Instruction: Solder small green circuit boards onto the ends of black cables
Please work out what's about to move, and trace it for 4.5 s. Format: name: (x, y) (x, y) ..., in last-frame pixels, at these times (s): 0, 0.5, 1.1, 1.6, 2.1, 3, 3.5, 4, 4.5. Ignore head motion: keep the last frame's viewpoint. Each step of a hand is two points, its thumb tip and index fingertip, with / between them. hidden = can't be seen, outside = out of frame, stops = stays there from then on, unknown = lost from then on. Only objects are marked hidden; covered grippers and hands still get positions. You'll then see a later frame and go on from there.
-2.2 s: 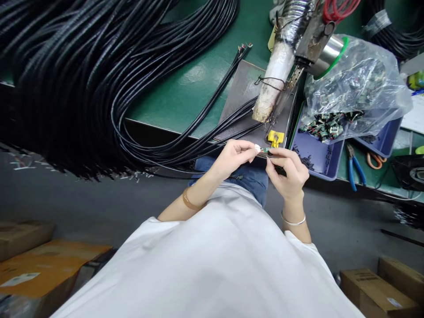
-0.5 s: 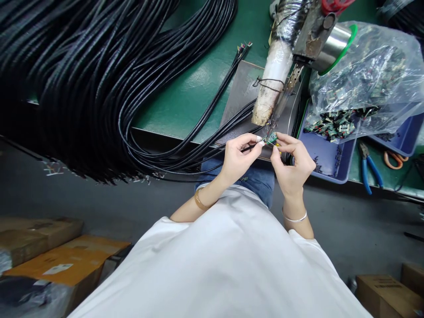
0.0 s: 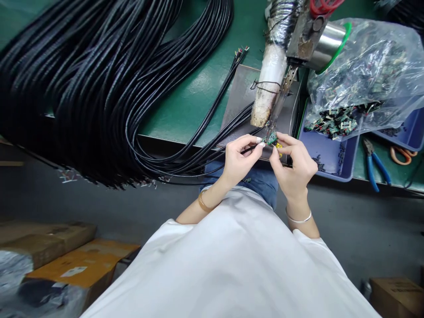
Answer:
black cable: (215, 154) (216, 155) (199, 180) (214, 183) hidden hidden hidden hidden hidden
small green circuit board: (272, 140) (271, 141) (270, 188) (250, 187) stops
black cable: hidden hidden hidden (198, 147) (196, 177) (215, 158) stops
small green circuit board: hidden hidden hidden hidden (326, 139) (284, 149) (287, 151) (270, 152) (269, 148)
left hand: (264, 145)/(263, 146) (266, 148)/(262, 149) (258, 174)/(255, 169) (225, 114)/(224, 115) (261, 197)/(267, 186) (267, 161)/(265, 157) (271, 159)/(268, 167) (264, 157)/(265, 158) (266, 149)/(263, 157)
right hand: (274, 151)/(274, 153) (272, 153)/(273, 156) (341, 160)/(353, 148) (325, 139)/(329, 142) (325, 145)/(325, 146) (284, 158)/(284, 158) (290, 158)/(290, 160) (274, 163)/(275, 164) (273, 160)/(272, 162)

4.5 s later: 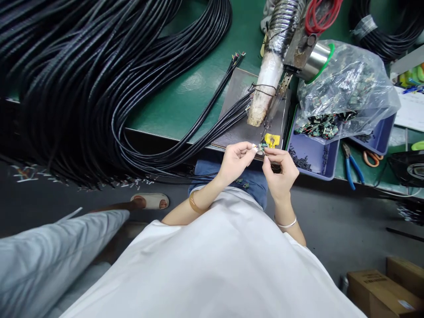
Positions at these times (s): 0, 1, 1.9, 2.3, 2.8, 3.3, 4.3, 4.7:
black cable: (213, 155) (213, 149) (214, 149) (215, 146) (215, 155) (212, 158) stops
left hand: (261, 148)/(257, 156) (259, 140)/(260, 146) (260, 143)/(257, 147) (261, 142)/(257, 145) (264, 155)/(261, 155) (260, 155)/(258, 155) stops
right hand: (266, 159)/(266, 160) (266, 152)/(263, 153) (265, 149)/(263, 152) (264, 151)/(263, 153) (274, 147)/(276, 148) (277, 154)/(273, 145) (266, 162)/(263, 157) (252, 170)/(251, 170)

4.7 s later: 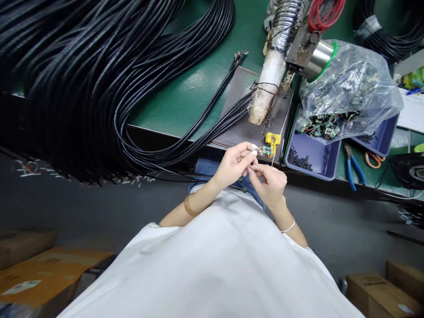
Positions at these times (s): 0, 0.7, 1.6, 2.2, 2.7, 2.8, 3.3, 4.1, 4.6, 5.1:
black cable: (213, 155) (216, 158) (215, 158) (216, 157) (215, 155) (215, 153) (217, 148) (218, 143) (217, 144) (216, 150)
small green circuit board: (267, 151) (270, 154) (266, 159) (266, 158) (265, 153) (264, 150) (266, 144) (268, 138) (266, 140) (265, 146)
thin solder wire: (281, 133) (284, 123) (280, 122) (283, 124) (285, 118) (292, 133) (292, 125) (284, 113) (285, 114) (280, 116)
left hand: (261, 154)/(257, 156) (264, 157)/(260, 158) (264, 159)/(259, 162) (263, 159)/(258, 161) (260, 155)/(255, 159) (259, 151)/(252, 157) (261, 148)/(255, 152) (263, 140)/(258, 146) (262, 143)/(256, 148) (260, 148)/(254, 158)
right hand: (253, 169)/(252, 169) (274, 153)/(273, 156) (267, 158)/(267, 160) (270, 156)/(267, 149) (275, 153)/(273, 143) (292, 153)/(297, 137) (269, 152)/(268, 153) (270, 148)/(268, 151) (269, 150)/(267, 152) (267, 151)/(269, 155)

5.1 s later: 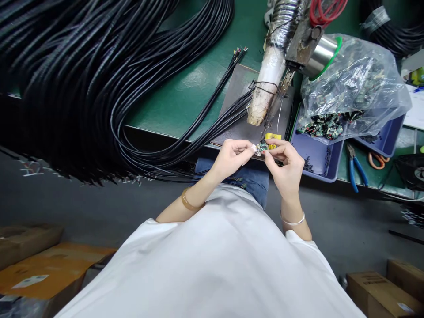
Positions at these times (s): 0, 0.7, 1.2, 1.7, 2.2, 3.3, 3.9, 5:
thin solder wire: (280, 116) (279, 114) (280, 113) (277, 114) (280, 115) (290, 131) (289, 118) (285, 115)
left hand: (258, 149)/(252, 160) (260, 143)/(256, 153) (260, 143)/(256, 152) (259, 144)/(257, 154) (258, 148)/(255, 157) (257, 156)/(253, 158) (258, 147)/(255, 153) (262, 147)/(256, 148)
right hand: (267, 153)/(268, 156) (268, 147)/(269, 150) (268, 147)/(267, 151) (268, 147)/(267, 151) (268, 149)/(268, 153) (284, 155)/(283, 154) (267, 154)/(266, 156) (271, 152)/(270, 153)

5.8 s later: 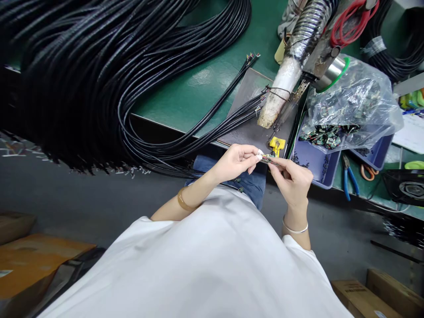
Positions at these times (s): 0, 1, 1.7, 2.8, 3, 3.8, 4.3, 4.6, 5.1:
black cable: (215, 154) (218, 156) (217, 153) (219, 145) (218, 144) (219, 147) (216, 154) (218, 151) (219, 146)
small green circuit board: (267, 159) (272, 162) (267, 157) (272, 145) (271, 145) (270, 151) (266, 161) (266, 154) (270, 148)
left hand: (265, 158)/(261, 164) (266, 164)/(265, 166) (261, 156)/(259, 160) (264, 145)/(265, 147) (264, 146)/(265, 148) (266, 152)/(262, 152) (264, 161)/(258, 165) (263, 152)/(260, 156) (264, 149)/(263, 153)
right hand: (270, 165)/(268, 160) (276, 160)/(274, 155) (289, 165)/(292, 158) (273, 153)/(274, 156) (272, 154)/(272, 156) (277, 155)/(276, 157) (266, 163)/(265, 164) (273, 157)/(273, 159) (272, 152)/(272, 155)

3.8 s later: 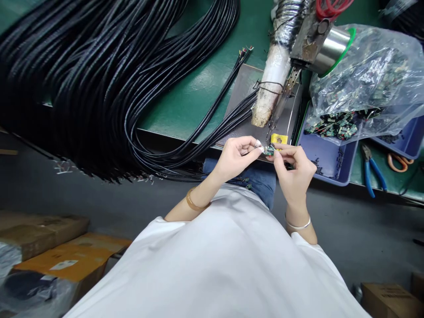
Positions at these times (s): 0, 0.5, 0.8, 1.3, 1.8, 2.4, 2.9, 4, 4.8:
black cable: (215, 151) (214, 158) (216, 155) (216, 150) (216, 147) (216, 147) (216, 154) (219, 161) (219, 163)
small green circuit board: (269, 150) (266, 161) (266, 153) (270, 147) (271, 144) (269, 146) (272, 160) (278, 150) (278, 157)
thin solder wire: (291, 115) (294, 122) (292, 120) (294, 117) (293, 116) (298, 118) (330, 150) (298, 126) (295, 127)
left hand: (265, 151)/(261, 152) (263, 162)/(258, 166) (262, 152)/(260, 156) (263, 148)/(263, 152) (262, 145)/(265, 147) (263, 146)/(261, 151) (263, 164)/(260, 162) (268, 160)/(264, 160) (268, 165)/(266, 168)
right hand: (277, 154)/(277, 155) (266, 163)/(265, 164) (273, 156)/(274, 158) (272, 151)/(272, 154) (272, 149)/(271, 152) (270, 154)/(270, 159) (356, 177)/(330, 173) (282, 158)/(279, 159) (279, 160)/(277, 157)

